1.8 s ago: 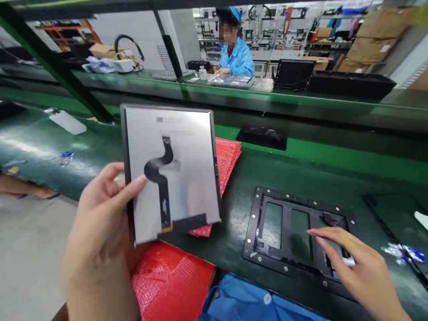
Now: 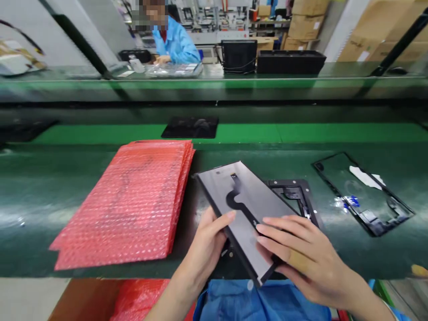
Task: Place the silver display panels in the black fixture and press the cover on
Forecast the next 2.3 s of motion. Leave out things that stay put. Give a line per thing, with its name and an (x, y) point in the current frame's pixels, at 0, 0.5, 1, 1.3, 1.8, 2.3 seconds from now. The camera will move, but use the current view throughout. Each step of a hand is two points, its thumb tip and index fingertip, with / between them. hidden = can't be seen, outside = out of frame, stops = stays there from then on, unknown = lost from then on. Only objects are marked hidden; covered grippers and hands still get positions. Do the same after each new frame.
silver display panel with black front: (246, 217) (276, 220) (295, 221) (296, 221) (282, 221) (277, 219)
left hand: (240, 210)/(236, 202) (212, 213)/(210, 190) (236, 235)/(227, 200) (236, 235)/(230, 202) (233, 233)/(236, 213) (226, 226)/(234, 213)

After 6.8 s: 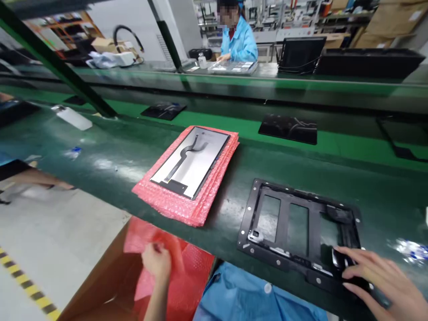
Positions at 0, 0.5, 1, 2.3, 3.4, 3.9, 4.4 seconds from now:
silver display panel with black front: (191, 160) (191, 160) (197, 158) (257, 207) hidden (337, 244) (333, 242)
pink bubble wrap bag: (154, 254) (174, 267) stops
left hand: (160, 236)/(157, 240) (136, 189)/(125, 179) (168, 145)/(171, 161) (255, 208)/(241, 195) (249, 207)/(250, 180) (262, 233)/(259, 198) (262, 235)/(262, 202)
right hand: (348, 284)/(343, 278) (341, 285)/(333, 262) (343, 263)/(335, 251) (314, 212)/(312, 215) unknown

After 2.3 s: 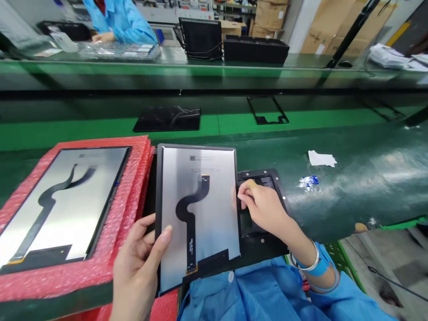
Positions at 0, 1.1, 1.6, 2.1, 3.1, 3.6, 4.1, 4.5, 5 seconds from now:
silver display panel with black front: (198, 214) hidden (266, 211) (257, 214) (249, 213) (244, 213) (240, 211) (238, 212) (244, 209)
left hand: (174, 228)/(160, 218) (175, 226)/(170, 193) (207, 240)/(195, 205) (207, 242)/(199, 208) (204, 239)/(206, 215) (195, 233)/(204, 215) (291, 250)/(289, 222) (284, 233)/(285, 219) (248, 185)/(245, 177)

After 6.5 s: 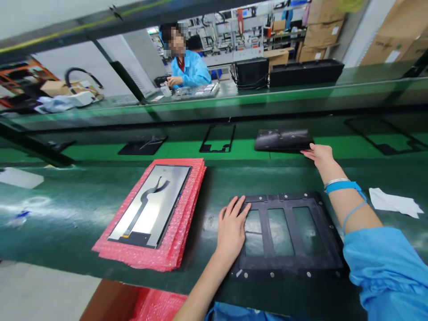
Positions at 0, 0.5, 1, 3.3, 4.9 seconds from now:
silver display panel with black front: (212, 184) (179, 154) stops
silver display panel with black front: (152, 204) (152, 204) hidden (163, 204) (256, 224)
black fixture: (284, 235) (281, 223) (297, 206) (279, 237) (279, 237)
thin black cover frame: (218, 138) (212, 130) (238, 115) (285, 235) hidden
left hand: (240, 220)/(252, 207) (234, 140)/(230, 142) (249, 121)/(236, 122) (129, 217)/(123, 208) (231, 226)/(232, 204)

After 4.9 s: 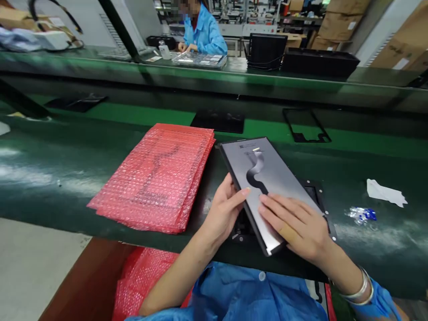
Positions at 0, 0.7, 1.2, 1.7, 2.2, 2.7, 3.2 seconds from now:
silver display panel with black front: (271, 192) (308, 216) (309, 215) (293, 214) (290, 214) (278, 207) (276, 208)
left hand: (254, 187)/(251, 169) (246, 220)/(238, 184) (248, 220)/(239, 185) (245, 218)/(249, 200) (245, 216)/(248, 200) (306, 254)/(302, 220) (315, 242)/(318, 221)
right hand: (277, 224)/(258, 215) (324, 199)/(327, 197) (323, 203)/(326, 194) (312, 204)/(323, 196) (313, 197)/(325, 201) (310, 183)/(326, 190) (305, 184)/(321, 189)

